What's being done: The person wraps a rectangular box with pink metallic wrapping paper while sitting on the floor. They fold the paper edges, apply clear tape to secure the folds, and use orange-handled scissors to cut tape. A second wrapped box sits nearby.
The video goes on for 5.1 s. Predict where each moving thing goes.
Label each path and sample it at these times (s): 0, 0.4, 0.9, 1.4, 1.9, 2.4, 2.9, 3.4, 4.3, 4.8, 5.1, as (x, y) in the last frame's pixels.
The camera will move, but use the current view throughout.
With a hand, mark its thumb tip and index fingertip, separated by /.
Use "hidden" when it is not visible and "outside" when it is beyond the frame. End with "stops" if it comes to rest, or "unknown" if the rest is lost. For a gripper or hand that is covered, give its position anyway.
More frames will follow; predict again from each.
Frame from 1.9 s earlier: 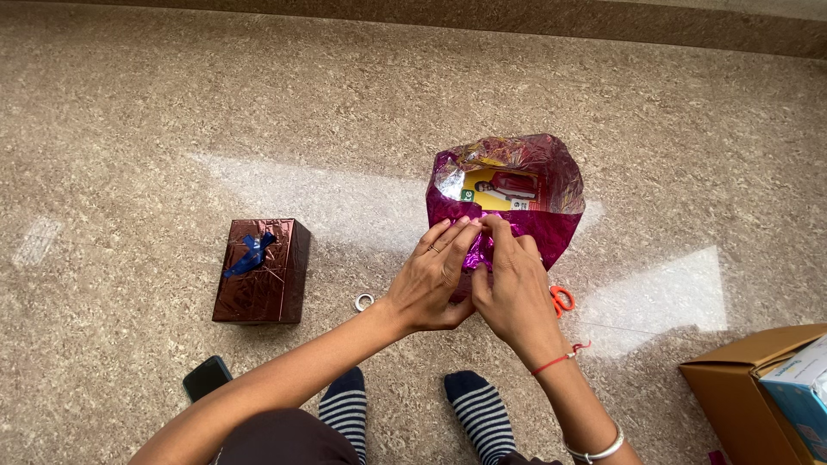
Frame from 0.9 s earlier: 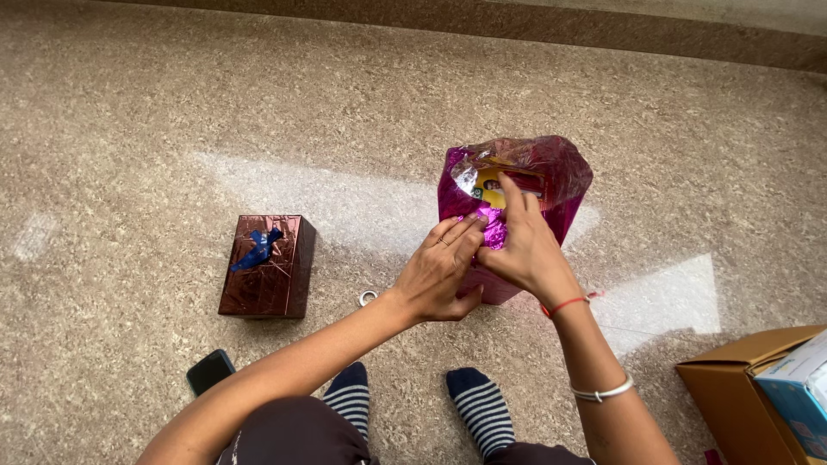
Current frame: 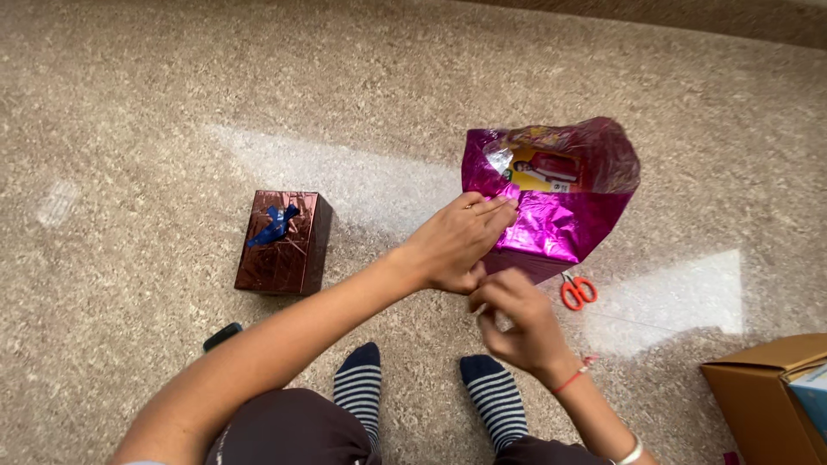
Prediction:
small roll of clear tape: (386, 278) (386, 278) (433, 297) (572, 227) (528, 177) (530, 166) (525, 172) (524, 174) (521, 162) (522, 161) (534, 150)
left hand: (475, 264)/(506, 206) (478, 274)/(518, 218) (477, 240)/(506, 214) (468, 250)/(507, 217) (481, 255)/(511, 217) (480, 261)/(520, 221) (482, 267)/(525, 223) (484, 264)/(519, 229) (485, 267)/(527, 222) stops
right hand: (486, 314)/(476, 306) (396, 306)/(385, 295) (460, 331)/(440, 311) (577, 260)/(579, 236) (532, 187)/(524, 166) (538, 181)/(532, 156) (528, 185)/(523, 162) (520, 192)/(512, 173) (540, 197)/(511, 170) (524, 187)/(513, 172) (529, 177)/(520, 165)

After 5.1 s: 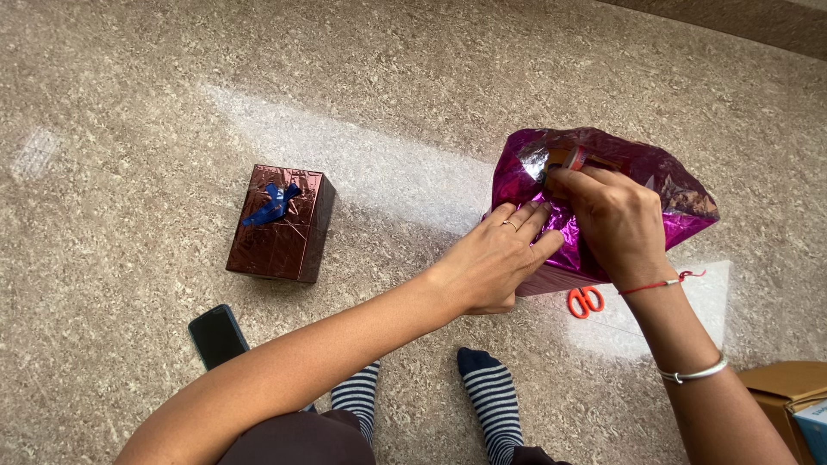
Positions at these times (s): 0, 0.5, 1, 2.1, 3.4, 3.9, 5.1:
small roll of clear tape: (574, 160) (569, 165) (560, 172) (586, 185) (576, 168) (578, 154) (584, 155)
orange-handled scissors: (584, 300) (584, 300) (584, 300) (574, 299) (590, 254) (590, 249) (617, 229)
left hand: (509, 278)/(549, 230) (509, 281)/(550, 230) (514, 274)/(548, 230) (569, 185)/(571, 171) (582, 188)/(548, 163) (578, 182)/(567, 131) (577, 179)/(583, 137)
right hand: (563, 188)/(554, 174) (560, 185)/(603, 112) (554, 179)/(566, 138) (569, 305)/(575, 293) (583, 274)/(583, 245) (582, 272)/(585, 245) (625, 241)/(625, 218)

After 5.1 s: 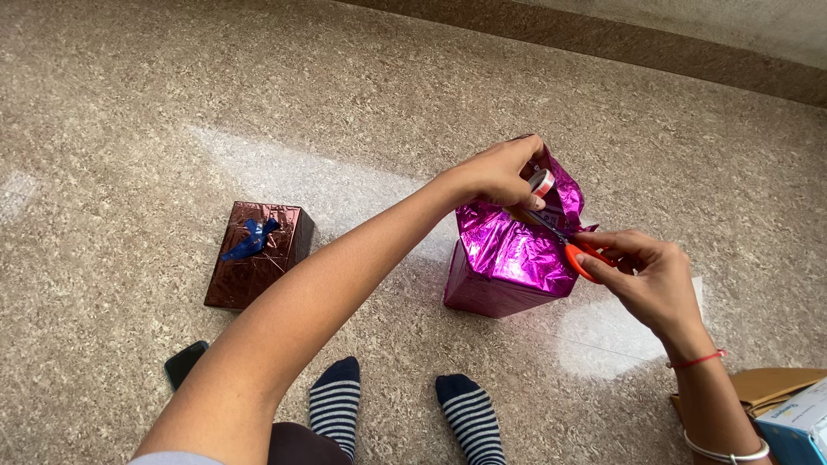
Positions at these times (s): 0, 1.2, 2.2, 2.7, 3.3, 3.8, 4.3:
box in pink metallic wrapping paper: (514, 232) (514, 232) (514, 232) (535, 233) stops
small roll of clear tape: (541, 183) (439, 148) (444, 197) (447, 217) (505, 163) (576, 230) (575, 248)
orange-handled scissors: (571, 249) (546, 329) (537, 330) stops
left hand: (536, 205)/(539, 167) (454, 164)/(436, 146) (459, 208)/(411, 185) (463, 243)/(419, 207) (514, 190)/(458, 89) (550, 262)/(531, 138) (531, 252)/(563, 148)
right hand: (582, 260)/(582, 239) (546, 331)/(556, 329) (579, 256)/(565, 242) (524, 244)/(506, 209) (586, 221)/(592, 178) (544, 245)/(581, 204) (551, 267)/(566, 227)

